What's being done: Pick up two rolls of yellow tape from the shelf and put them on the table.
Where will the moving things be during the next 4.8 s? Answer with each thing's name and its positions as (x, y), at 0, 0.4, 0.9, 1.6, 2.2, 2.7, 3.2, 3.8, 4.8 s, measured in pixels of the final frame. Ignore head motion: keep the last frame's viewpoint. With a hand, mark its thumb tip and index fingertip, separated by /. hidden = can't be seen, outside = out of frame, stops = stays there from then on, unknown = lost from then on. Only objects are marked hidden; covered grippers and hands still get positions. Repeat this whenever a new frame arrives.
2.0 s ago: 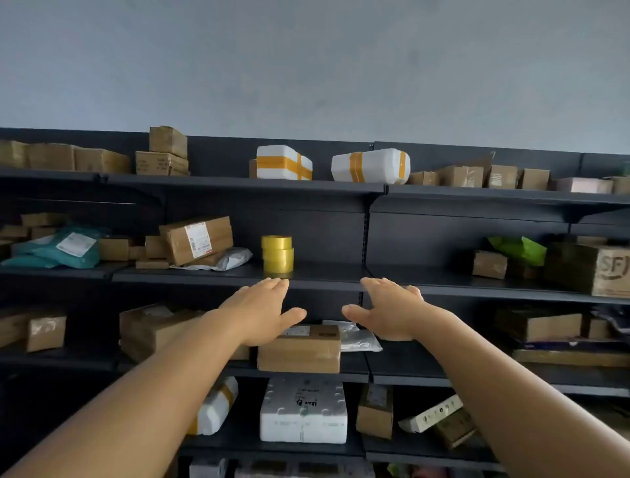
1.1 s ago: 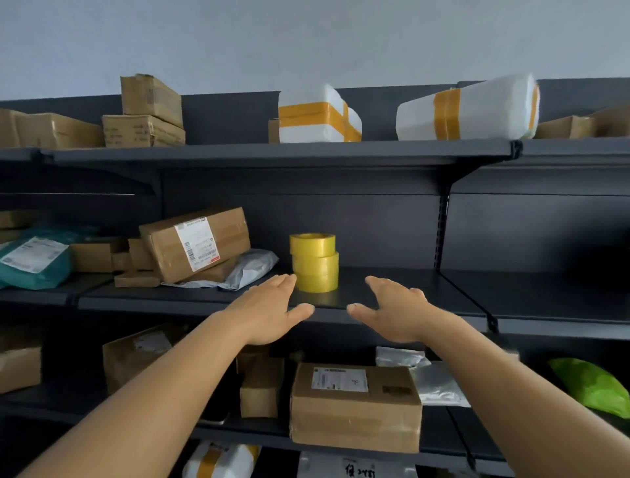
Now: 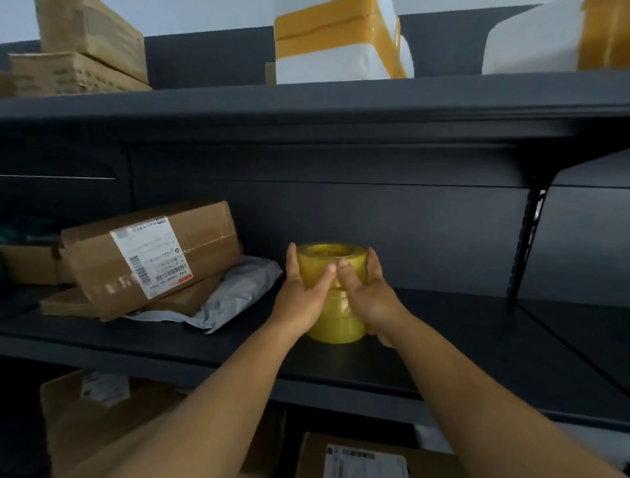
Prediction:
yellow tape roll: (332, 264) (336, 268) (393, 276) hidden hidden hidden hidden hidden hidden
thick yellow tape roll: (335, 312) (340, 318) (392, 337) hidden hidden hidden hidden hidden hidden
left hand: (335, 261)/(290, 237) (344, 288)/(296, 239) (403, 326)/(346, 239) unknown
right hand: (339, 254)/(371, 242) (339, 260)/(380, 244) (399, 274)/(452, 255) unknown

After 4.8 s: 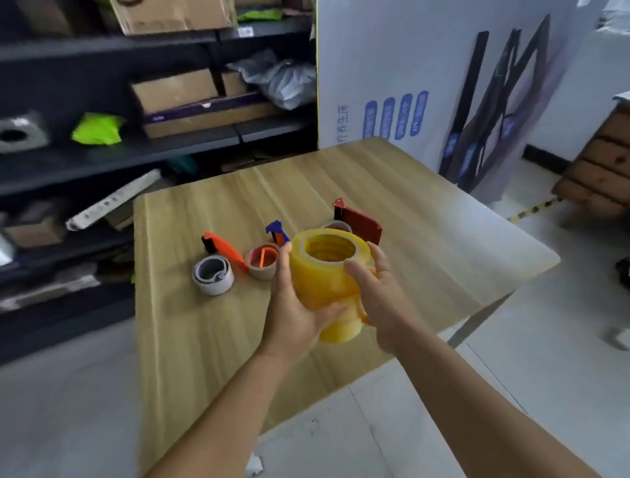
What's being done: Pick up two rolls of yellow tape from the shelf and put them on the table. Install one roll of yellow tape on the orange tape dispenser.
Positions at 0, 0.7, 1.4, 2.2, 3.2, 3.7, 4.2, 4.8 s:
yellow tape roll: (330, 258) (251, 200) (226, 174) (235, 193) stops
thick yellow tape roll: (333, 310) (263, 240) (238, 198) (245, 214) stops
orange tape dispenser: (219, 261) (219, 261) (219, 261) (219, 261) (219, 261) (230, 272) (238, 270) (238, 270)
empty whitish tape core: (214, 275) (214, 275) (214, 275) (214, 275) (214, 275) (231, 287) stops
left hand: (357, 306)/(295, 235) (269, 234)/(214, 196) (242, 200)/(204, 178) (244, 219)/(205, 199) (218, 280)/(205, 271) (215, 282)/(211, 284) (222, 280)/(215, 277) (246, 282)/(226, 277)
right hand: (344, 258)/(359, 239) (262, 196)/(279, 181) (231, 170)/(239, 162) (243, 194)/(255, 182) (233, 285)/(228, 258) (228, 298)/(220, 261) (238, 291)/(224, 255) (234, 294)/(224, 258)

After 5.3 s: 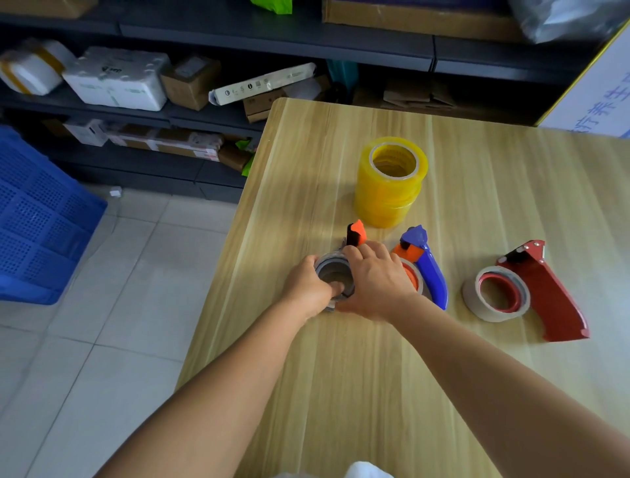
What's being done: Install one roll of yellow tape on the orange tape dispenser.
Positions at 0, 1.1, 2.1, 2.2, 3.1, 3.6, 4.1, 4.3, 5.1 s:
orange tape dispenser: (346, 262) (331, 250) (343, 267) (343, 269) (353, 263) (352, 274) stops
empty whitish tape core: (336, 279) (328, 271) (330, 291) (330, 293) (342, 288) (320, 255) (281, 235) (279, 229) (270, 222)
left hand: (344, 284)/(325, 257) (312, 277)/(323, 269) (317, 278)/(320, 266) (317, 283)/(320, 271) (330, 256)/(338, 260) (291, 233)/(302, 246) (302, 257)/(263, 226) (290, 244)/(255, 216) (344, 196)/(335, 152)
right hand: (331, 298)/(341, 244) (336, 289)/(355, 243) (349, 284)/(349, 266) (352, 293)/(352, 264) (367, 266)/(355, 262) (339, 236)/(344, 228) (301, 238)/(298, 213) (294, 238)/(291, 214) (356, 189)/(358, 150)

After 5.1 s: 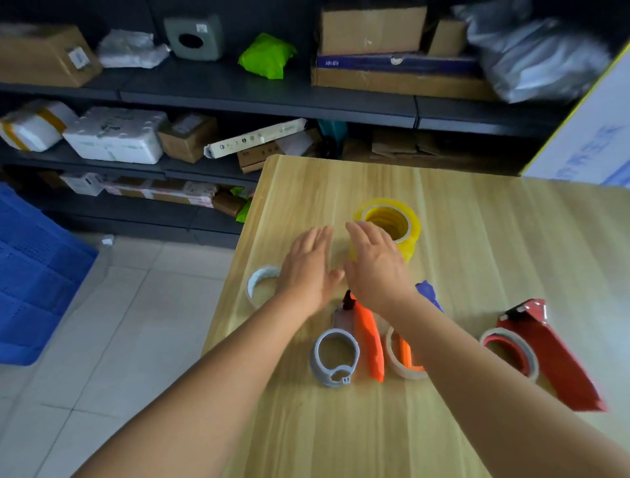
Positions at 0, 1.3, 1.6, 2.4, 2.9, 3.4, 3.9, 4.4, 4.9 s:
yellow tape roll: (387, 225) (375, 253) (365, 252) (346, 284) (349, 305) (352, 323) (342, 359) (337, 358) (337, 352)
left hand: (338, 263)/(327, 218) (337, 278)/(359, 258) (357, 254)/(349, 221) (341, 263)/(343, 247) (326, 270)/(324, 269) (326, 268)/(323, 276) (333, 319)/(315, 269) (321, 331)/(316, 306) (320, 322)/(315, 313)
right hand: (350, 257)/(350, 217) (394, 251)/(407, 224) (383, 275)/(396, 227) (347, 307)/(335, 282) (353, 335)/(334, 297) (358, 295)/(356, 287) (334, 336)/(349, 311) (336, 315)/(340, 309) (317, 365)/(341, 298)

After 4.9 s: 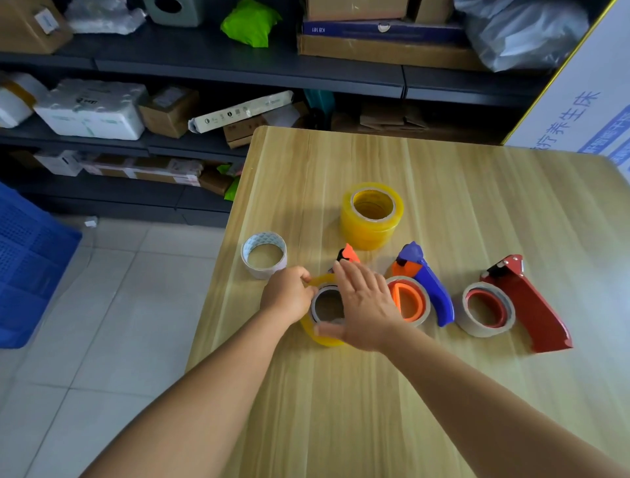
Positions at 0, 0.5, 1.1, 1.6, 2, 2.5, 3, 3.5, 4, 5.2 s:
yellow tape roll: (332, 309) (332, 308) (346, 309) (342, 322) (351, 333) (351, 331) (352, 332) (355, 330) (358, 330) (369, 329)
orange tape dispenser: (345, 285) (342, 282) (345, 284) (337, 306) (330, 335) (329, 324) (329, 324) (333, 318) (331, 316) (349, 306)
left hand: (315, 282)/(310, 275) (305, 283)/(306, 277) (310, 313)/(314, 309) (331, 301)/(326, 311) (319, 286)/(314, 296) (310, 261)/(308, 271) (325, 261)/(318, 269) (311, 263)/(309, 271) (294, 258)/(296, 270) (293, 247)/(296, 238)
right hand: (314, 319)/(335, 258) (317, 336)/(329, 267) (337, 328)/(337, 295) (326, 341)/(342, 292) (339, 351)/(341, 306) (324, 346)/(344, 299) (323, 349)/(342, 298) (327, 337)/(348, 294) (328, 339)/(348, 297) (347, 329)/(368, 277)

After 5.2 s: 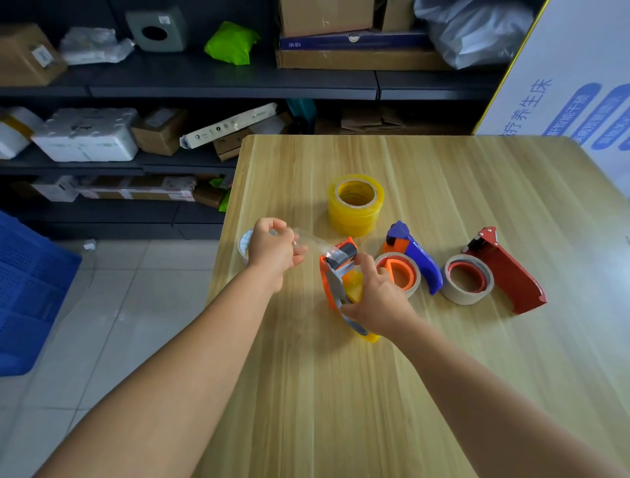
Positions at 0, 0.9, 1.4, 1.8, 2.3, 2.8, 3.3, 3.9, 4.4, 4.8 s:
yellow tape roll: (360, 301) (361, 301) (360, 301) (357, 302) (348, 290) (343, 289) (343, 282) (335, 286) (343, 277) (337, 281)
orange tape dispenser: (341, 284) (339, 285) (341, 282) (340, 283) (336, 268) (325, 267) (321, 261) (311, 267) (326, 254) (323, 252)
left hand: (285, 233)/(287, 224) (337, 244)/(316, 240) (358, 264)/(323, 229) (348, 291)/(317, 236) (326, 265)/(317, 276) (329, 278)/(327, 279) (327, 262)/(304, 256) (316, 263)/(302, 235) (340, 280)/(335, 280) (319, 275)/(324, 281)
right hand: (340, 303)/(356, 255) (340, 309)/(355, 268) (335, 305)/(356, 267) (331, 305)/(353, 272) (330, 278)/(353, 269) (325, 283)/(338, 267) (331, 273)/(346, 260) (319, 279)/(344, 265) (327, 260)/(356, 258) (328, 267)/(346, 273)

